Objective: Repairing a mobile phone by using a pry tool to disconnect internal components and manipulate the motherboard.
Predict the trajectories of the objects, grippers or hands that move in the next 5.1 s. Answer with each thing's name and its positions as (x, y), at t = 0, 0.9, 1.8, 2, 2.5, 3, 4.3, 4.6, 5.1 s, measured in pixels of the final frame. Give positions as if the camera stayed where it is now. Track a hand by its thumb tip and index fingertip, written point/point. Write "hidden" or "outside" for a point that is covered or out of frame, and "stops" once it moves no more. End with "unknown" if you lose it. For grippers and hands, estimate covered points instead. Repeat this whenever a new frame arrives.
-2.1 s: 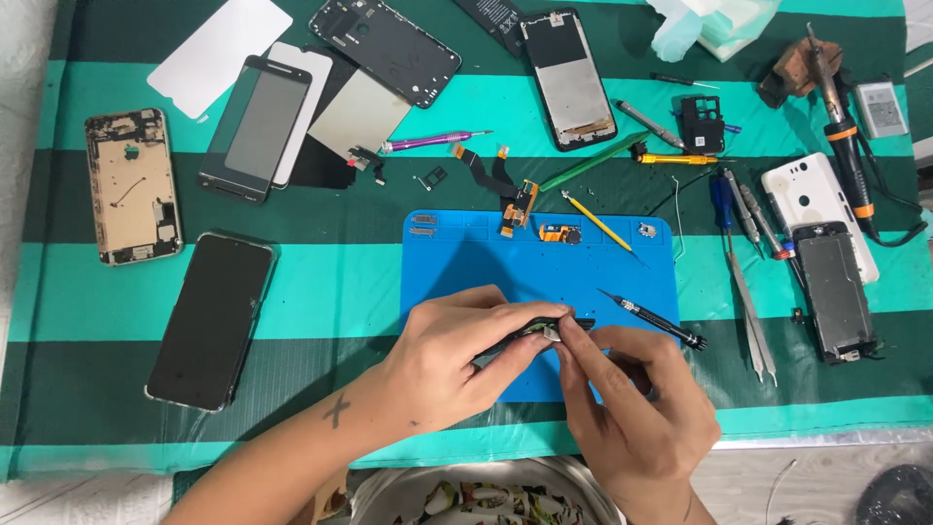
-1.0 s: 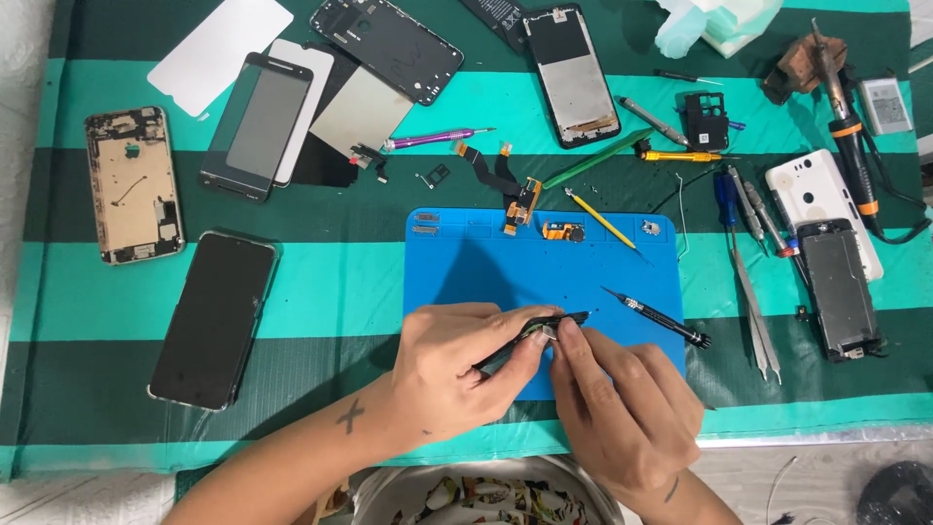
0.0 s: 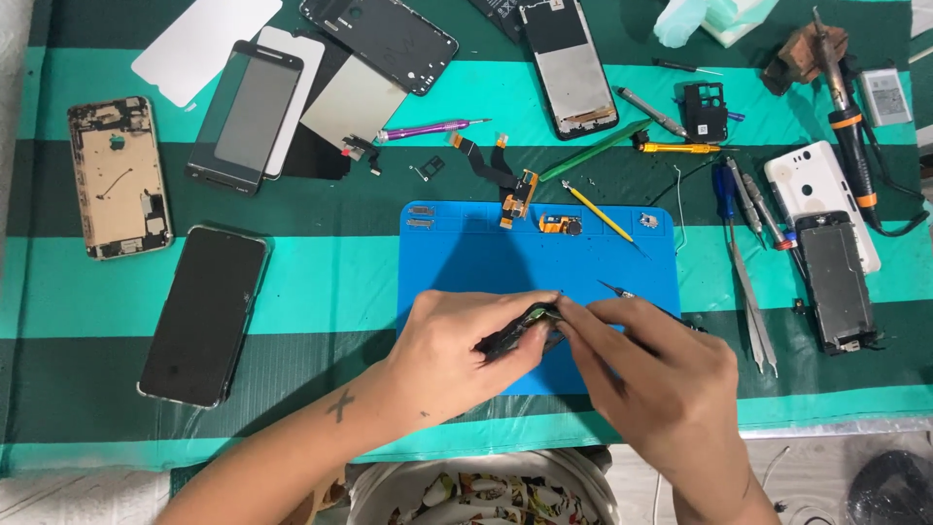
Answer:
opened phone with exposed circuit boards: (510, 334) (495, 379) (484, 389) (477, 402) (469, 382) (467, 367) (489, 346) (503, 321) (508, 265)
long metal pry tool: hidden hidden hidden (570, 357) (568, 316) hidden hidden hidden (705, 259)
left hand: (541, 327)/(556, 296) (551, 340)/(550, 352) (557, 362)/(576, 345) (559, 392)/(564, 375) (540, 349)/(552, 346) (521, 327)/(524, 314) (531, 325)/(553, 286) (522, 313)/(540, 275) (513, 295)/(535, 286)
right hand: (568, 332)/(562, 306) (576, 331)/(564, 333) (585, 347)/(570, 336) (576, 362)/(568, 358) (565, 330)/(562, 321) (541, 313)/(521, 306) (585, 252)/(559, 239) (605, 234)/(572, 215) (687, 268)/(647, 256)

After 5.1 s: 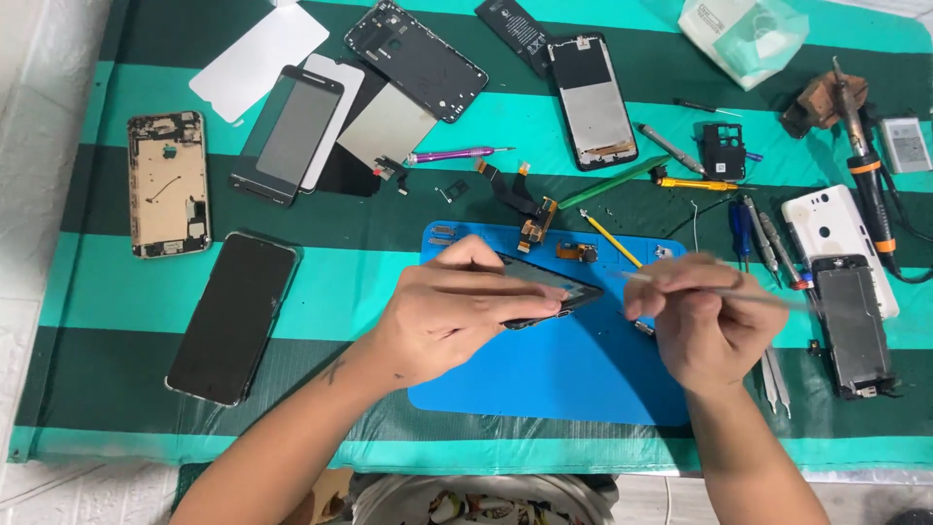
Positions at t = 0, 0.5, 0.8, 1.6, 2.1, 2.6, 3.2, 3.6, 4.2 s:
long metal pry tool: (717, 293) (713, 377) (710, 384) (719, 373) (717, 372) (719, 378) (718, 381) (715, 364) (721, 375)
left hand: (528, 316)/(550, 309) (537, 317)/(558, 302) (542, 319)/(561, 303) (538, 321)/(555, 298) (530, 314)/(554, 297) (528, 316)/(554, 304) (530, 317)/(556, 307) (534, 315)/(562, 300) (542, 318)/(566, 296)
right hand: (699, 300)/(660, 287) (640, 370)/(637, 356) (638, 373)/(631, 362) (636, 355)/(622, 353) (637, 352)/(622, 352) (636, 358)/(620, 354) (640, 359)/(622, 360) (644, 356)/(633, 349) (642, 371)/(642, 358)

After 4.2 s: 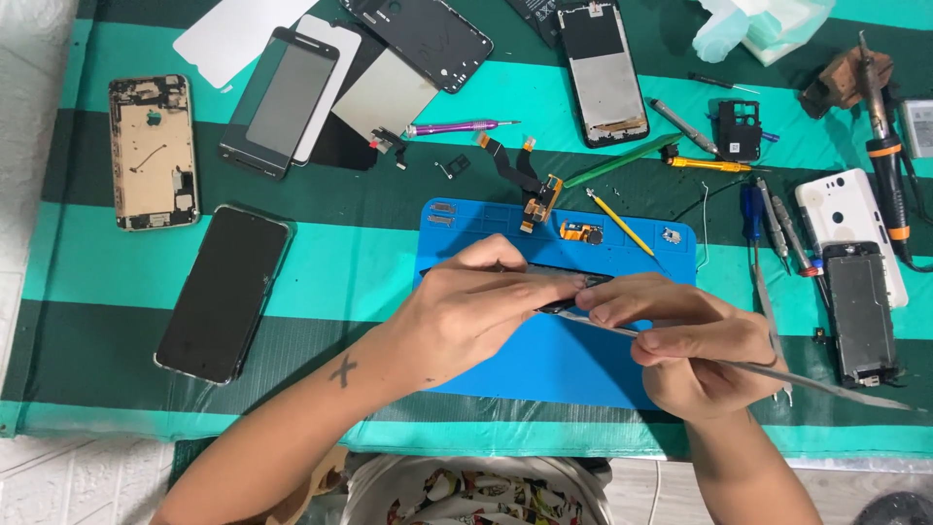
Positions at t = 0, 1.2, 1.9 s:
opened phone with exposed circuit boards: (528, 283) (505, 374) (490, 363)
long metal pry tool: (735, 365) (674, 261) (708, 263)
left hand: (547, 301)/(573, 279) (578, 340)/(500, 321) (566, 333)/(500, 322)
right hand: (651, 359)/(651, 345) (640, 283)/(642, 283) (644, 286)/(645, 278)

